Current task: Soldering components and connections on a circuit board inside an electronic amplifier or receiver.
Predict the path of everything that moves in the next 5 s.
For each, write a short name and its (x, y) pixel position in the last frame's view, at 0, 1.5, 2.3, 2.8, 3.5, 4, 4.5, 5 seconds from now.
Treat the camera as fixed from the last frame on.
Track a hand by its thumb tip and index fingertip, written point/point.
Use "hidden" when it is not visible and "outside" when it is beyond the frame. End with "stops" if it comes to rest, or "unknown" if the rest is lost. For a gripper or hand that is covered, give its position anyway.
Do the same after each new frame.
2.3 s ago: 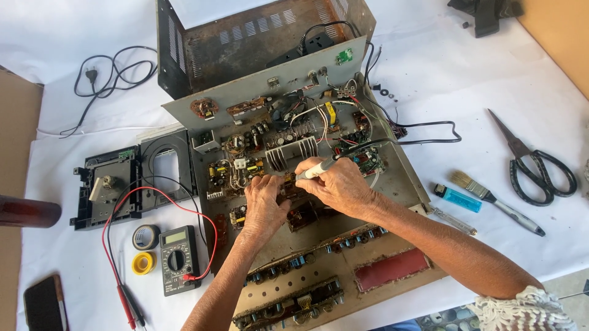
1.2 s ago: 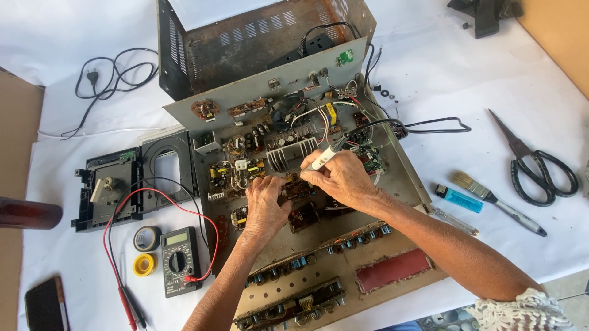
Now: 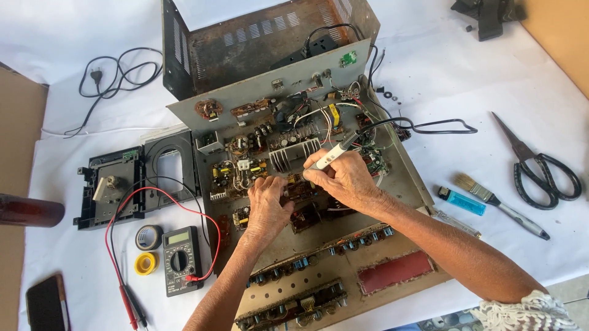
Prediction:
white corded soldering iron: (328, 159) (324, 157) (323, 168) (330, 176) (341, 178) stops
right hand: (306, 170)/(303, 166) (306, 172)/(309, 170) (306, 183)/(305, 179) (311, 193)/(307, 186) (324, 198)/(316, 186) (324, 194)/(317, 181) (317, 193)/(313, 181) (317, 193)/(313, 182)

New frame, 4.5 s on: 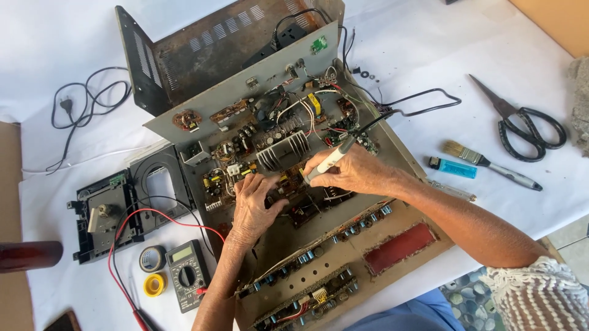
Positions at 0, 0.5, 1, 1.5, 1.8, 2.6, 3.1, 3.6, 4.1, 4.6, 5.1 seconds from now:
white corded soldering iron: (328, 163) (328, 164) (327, 170) (323, 177) (317, 182) (315, 181) (319, 177) (318, 181) (381, 212) (392, 257) (375, 266)
left hand: (288, 202)/(279, 179) (289, 201)/(282, 178) (287, 201)/(281, 177) (286, 202)/(281, 179) (288, 200)/(282, 178) (288, 200)/(283, 177) (286, 201)/(281, 179) (287, 202)/(280, 178) (281, 201)/(278, 176) (236, 315)/(225, 290) (228, 305)/(233, 287)
right hand: (311, 184)/(305, 174) (310, 185)/(305, 175) (308, 190)/(305, 180) (304, 192)/(299, 186) (303, 195)/(297, 187) (300, 195)/(295, 185) (304, 194)/(299, 184) (303, 197)/(298, 189) (338, 232)/(338, 220) (348, 268)/(348, 257) (334, 267)/(335, 262)

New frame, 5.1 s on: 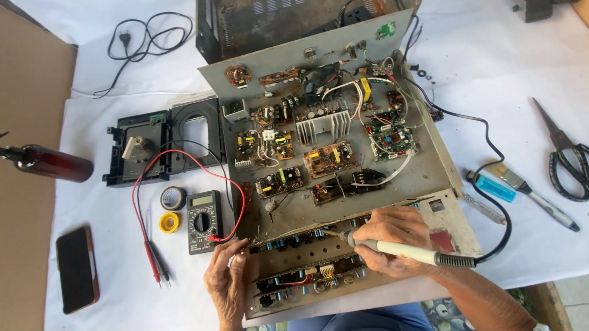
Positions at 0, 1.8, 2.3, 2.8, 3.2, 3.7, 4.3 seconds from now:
white corded soldering iron: (398, 250) (360, 248) (350, 231) (346, 239) (353, 241) (354, 239) (317, 233)
right hand: (356, 242)/(358, 237) (325, 251)/(324, 233) (317, 237)/(321, 223) (312, 242)/(315, 226) (317, 241)/(319, 227) (319, 238)/(321, 225) (291, 246)/(293, 232)

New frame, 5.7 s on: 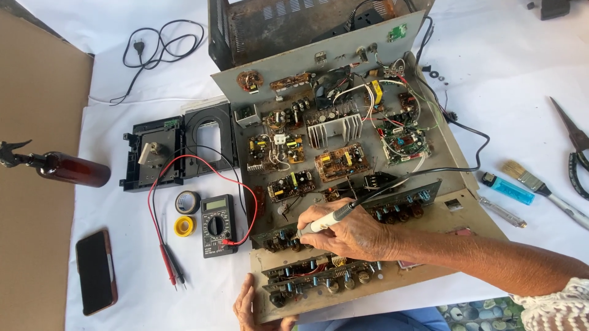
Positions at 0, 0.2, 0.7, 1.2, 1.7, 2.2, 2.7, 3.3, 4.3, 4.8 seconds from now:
white corded soldering iron: (324, 222) (324, 221) (314, 220) (298, 217) (315, 216) (345, 243) (346, 231) (322, 217) (281, 206) (276, 209)
right hand: (301, 241)/(302, 228) (301, 240)/(303, 230) (295, 240)/(299, 229) (285, 236)/(295, 229) (299, 228)/(312, 229) (320, 256)/(313, 242) (316, 248)/(311, 228) (291, 237)/(293, 228) (264, 227)/(275, 220) (262, 230)/(271, 221)

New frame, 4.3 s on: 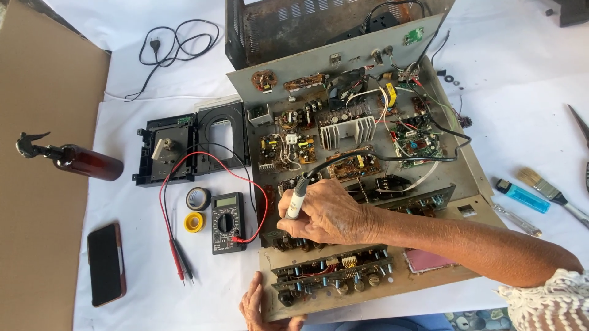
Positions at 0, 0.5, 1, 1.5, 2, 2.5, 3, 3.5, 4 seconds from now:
white corded soldering iron: (295, 204) (291, 207) (281, 209) (259, 212) (252, 212) (244, 206) (263, 200) (308, 221) (325, 226)
right hand: (278, 225)/(289, 218) (276, 227)/(285, 219) (274, 225)/(286, 222) (270, 231)/(288, 222) (262, 230)/(284, 220) (267, 224)/(278, 216) (264, 218)/(276, 217) (293, 241)/(298, 233) (306, 246)/(306, 235)

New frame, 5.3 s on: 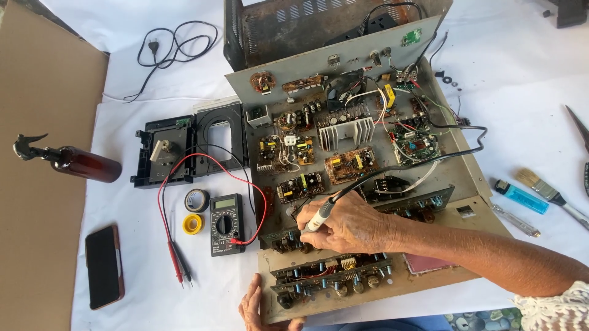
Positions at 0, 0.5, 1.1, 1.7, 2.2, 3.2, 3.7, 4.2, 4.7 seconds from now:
white corded soldering iron: (318, 219) (324, 219) (333, 220) (339, 225) (336, 232) (321, 233) (308, 230) (341, 244) (360, 241)
right hand: (302, 236)/(308, 233) (304, 238)/(310, 228) (311, 238)/(314, 229) (315, 243)/(317, 230) (312, 250)/(310, 236) (303, 247)/(308, 236) (295, 243)/(303, 237) (316, 259)/(315, 242) (325, 252)/(323, 236)

